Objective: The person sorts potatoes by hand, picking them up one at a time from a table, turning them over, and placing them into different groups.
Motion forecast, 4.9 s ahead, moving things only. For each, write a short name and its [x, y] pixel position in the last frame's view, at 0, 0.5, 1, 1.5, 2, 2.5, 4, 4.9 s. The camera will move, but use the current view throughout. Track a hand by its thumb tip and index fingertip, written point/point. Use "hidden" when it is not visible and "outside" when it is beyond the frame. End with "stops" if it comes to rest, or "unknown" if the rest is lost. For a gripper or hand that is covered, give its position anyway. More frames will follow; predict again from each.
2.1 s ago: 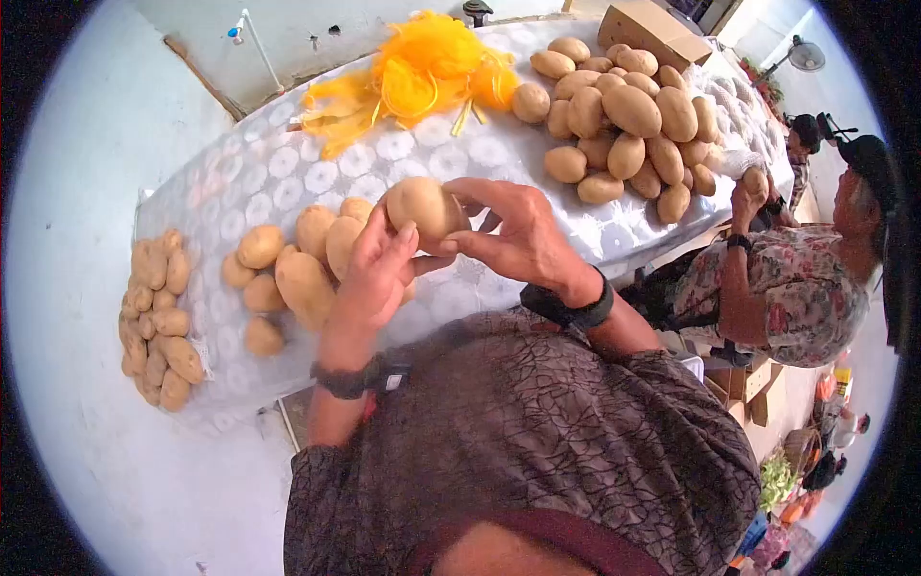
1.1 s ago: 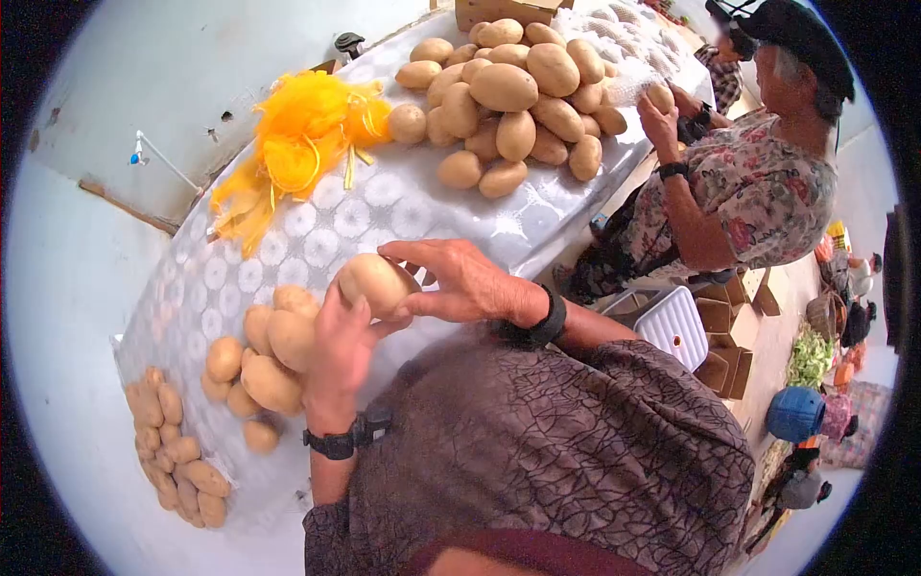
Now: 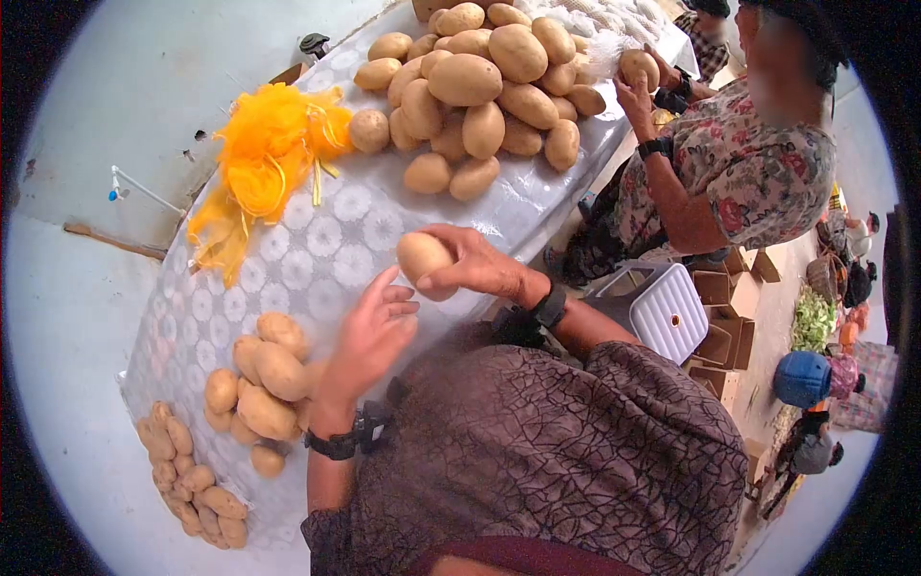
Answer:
medium oval potato: [426, 262] [518, 169] [511, 163] [507, 169] [515, 168] stops
large oblong potato: [281, 370] [281, 370] [281, 370] [281, 370] [281, 370] [278, 363] [328, 319] [356, 263]
left hand: [411, 318]/[399, 269] [386, 328]/[384, 302] [370, 343]/[369, 319] [365, 362]/[354, 339] [310, 397]/[295, 384] [301, 362]/[248, 360] [300, 344]/[297, 310] [305, 327]/[340, 301]
right hand: [420, 284]/[413, 240] [498, 182]/[520, 157] [499, 181]/[525, 145] [500, 176]/[515, 139] [451, 184]/[454, 172] [406, 249]/[403, 231] [377, 310]/[331, 246] [367, 287]/[344, 258]

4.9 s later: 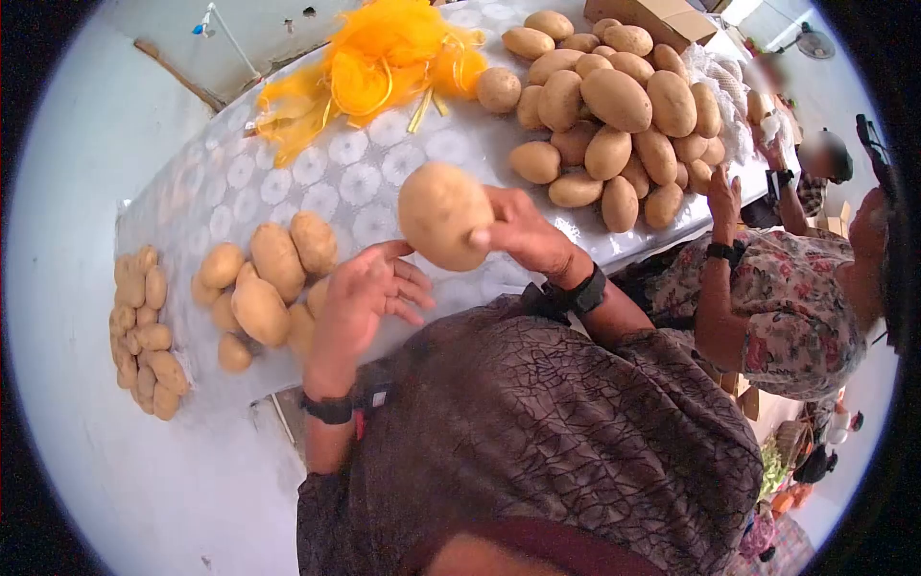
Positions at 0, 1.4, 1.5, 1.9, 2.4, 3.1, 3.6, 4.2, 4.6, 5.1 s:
large oblong potato: [446, 216] [501, 227] [508, 236] [527, 299] [566, 323] [537, 278] [595, 249] [659, 185] [650, 170] [644, 164]
left hand: [374, 260]/[414, 247] [502, 272]/[477, 217] [501, 291]/[480, 226] [501, 379]/[504, 302] [526, 397]/[562, 334] [478, 338]/[497, 291] [416, 318]/[420, 283] [394, 315]/[392, 285] [388, 319]/[386, 290] [393, 324]/[388, 296]
right hand: [462, 252]/[438, 205] [531, 244]/[521, 194] [532, 273]/[526, 202] [562, 376]/[513, 270] [599, 364]/[553, 297] [560, 302]/[530, 255] [610, 267]/[596, 228] [643, 195]/[674, 179] [625, 186]/[675, 162] [621, 177]/[674, 157]

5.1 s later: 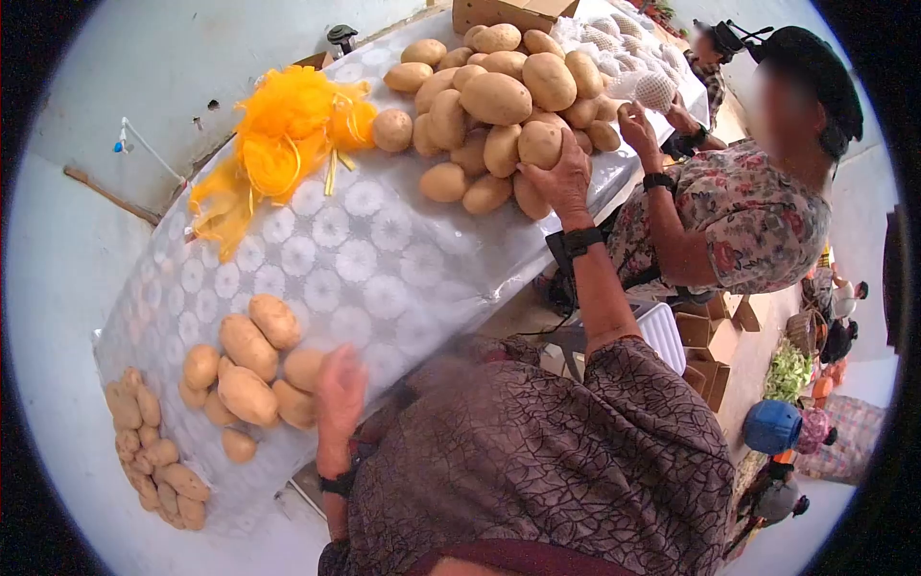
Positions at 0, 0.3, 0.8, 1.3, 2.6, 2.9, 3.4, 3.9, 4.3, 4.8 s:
large oblong potato: [247, 395] [247, 395] [247, 395] [245, 397] [240, 404] [256, 413] [308, 421] [347, 403] [422, 280] [427, 283]
left hand: [363, 369]/[351, 346] [354, 365]/[343, 344] [332, 384]/[316, 368] [274, 428]/[246, 430] [230, 417]/[215, 397] [218, 437]/[242, 397] [259, 419]/[296, 388] [273, 416]/[350, 379] [363, 396]/[385, 303] [445, 344]/[417, 268]
right hand: [522, 166]/[563, 128] [521, 166]/[563, 128] [524, 167]/[567, 131] [382, 316]/[368, 270] [367, 357]/[362, 330] [346, 382]/[331, 327] [343, 442]/[276, 382] [379, 428]/[336, 366] [439, 319]/[433, 259] [430, 324]/[458, 254]

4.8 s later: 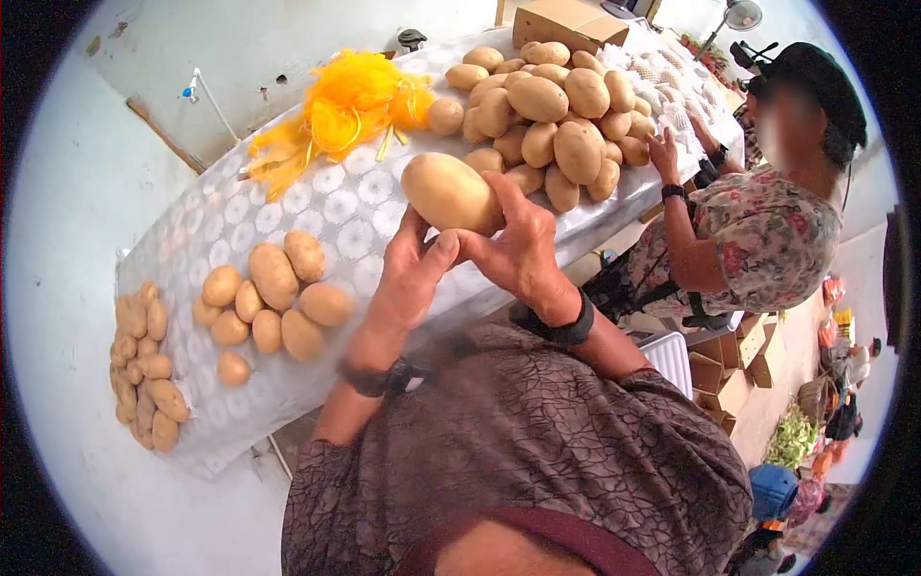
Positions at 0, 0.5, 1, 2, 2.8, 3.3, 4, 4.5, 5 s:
large oblong potato: [452, 196] [393, 239] [405, 229] [444, 142] stops
left hand: [456, 234]/[446, 189] [388, 271]/[403, 216] [405, 256]/[412, 218] [461, 161]/[429, 128] [454, 168]/[426, 128] [415, 232]/[385, 196] [330, 331]/[298, 295] [330, 320]/[330, 279] [324, 319]/[331, 282]
right hand: [447, 237]/[481, 182] [425, 288]/[416, 238] [432, 266]/[434, 231] [512, 227]/[512, 220] [512, 230]/[513, 228] [465, 256]/[467, 254] [408, 293]/[409, 280] [417, 293]/[418, 281] [433, 290]/[439, 279]

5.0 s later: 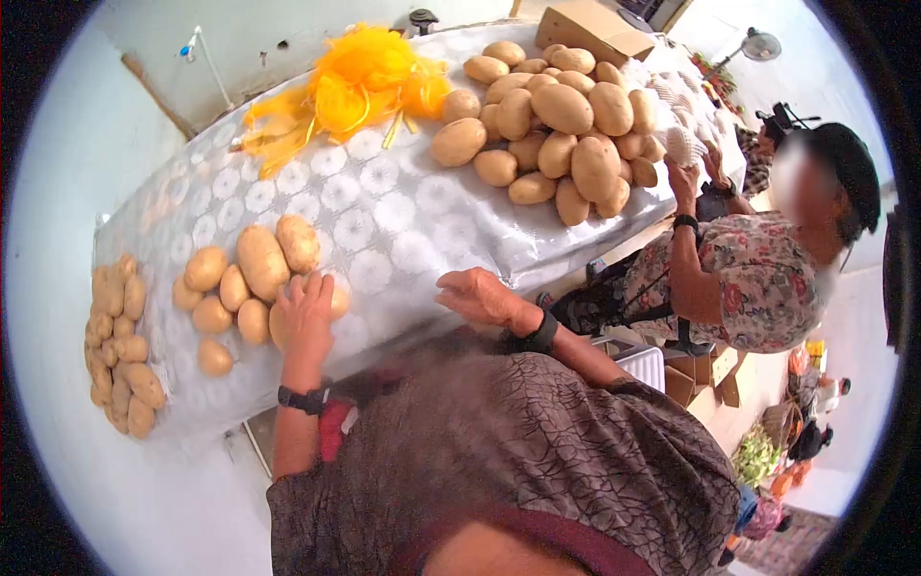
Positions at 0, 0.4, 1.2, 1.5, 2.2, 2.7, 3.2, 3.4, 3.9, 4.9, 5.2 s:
plump oval potato: [325, 297] [326, 291] [382, 243] [411, 256] [497, 260] [479, 250] [466, 252] [461, 240] [466, 197] [471, 183] [467, 181]
left hand: [317, 317]/[328, 279] [329, 303]/[328, 274] [351, 271]/[368, 225] [421, 304]/[395, 226] [492, 301]/[494, 232] [489, 286]/[468, 209] [471, 278]/[461, 222] [459, 261]/[464, 217] [482, 215]/[463, 173] [479, 205]/[455, 157] [475, 210]/[444, 164]
right hand: [438, 299]/[444, 287] [449, 297]/[453, 285] [447, 262]/[432, 261] [477, 251]/[440, 283] [546, 249]/[492, 228] [485, 263]/[487, 225] [490, 241]/[492, 230] [526, 219]/[507, 233] [542, 231]/[528, 235] [533, 227]/[523, 235] [522, 224]/[512, 233]

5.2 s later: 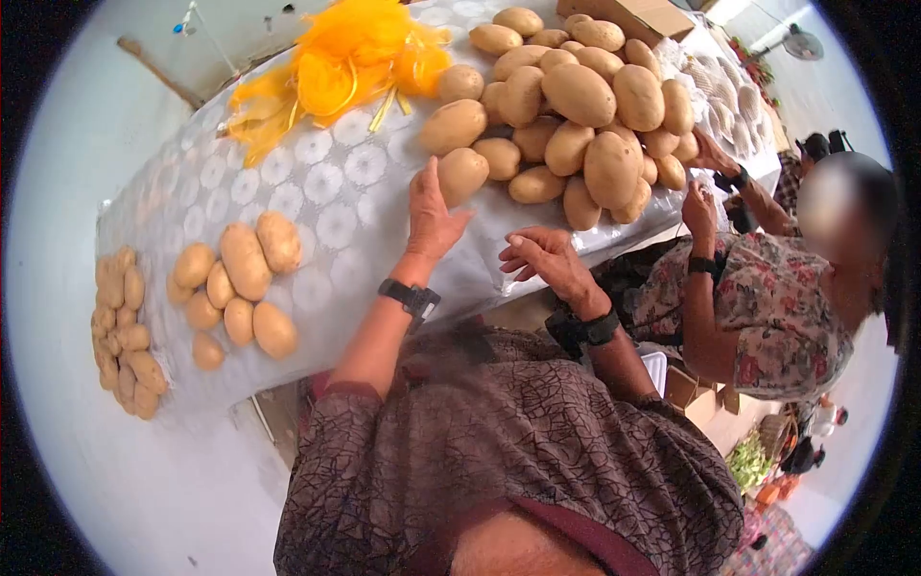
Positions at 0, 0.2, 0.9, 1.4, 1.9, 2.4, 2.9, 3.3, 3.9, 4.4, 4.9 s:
smooth oval potato: [275, 330] [275, 330] [275, 330] [274, 326] [281, 317] [392, 288] [474, 254] [491, 224] [490, 203] [482, 207] [482, 207]
left hand: [468, 210]/[432, 157] [464, 213]/[427, 163] [304, 331]/[256, 315] [298, 330]/[252, 317] [236, 342]/[273, 294] [386, 341]/[371, 257] [462, 292]/[462, 230] [478, 243]/[484, 197] [479, 239]/[487, 194] [437, 271]/[424, 229] [264, 333]/[225, 319]
right hand: [515, 239]/[505, 243] [491, 238]/[483, 244] [373, 285]/[381, 282] [389, 298]/[394, 298] [371, 302]/[376, 275] [413, 320]/[392, 277] [482, 272]/[468, 237] [503, 237]/[506, 216] [509, 222]/[514, 202] [482, 238]/[481, 243] [360, 295]/[369, 293]

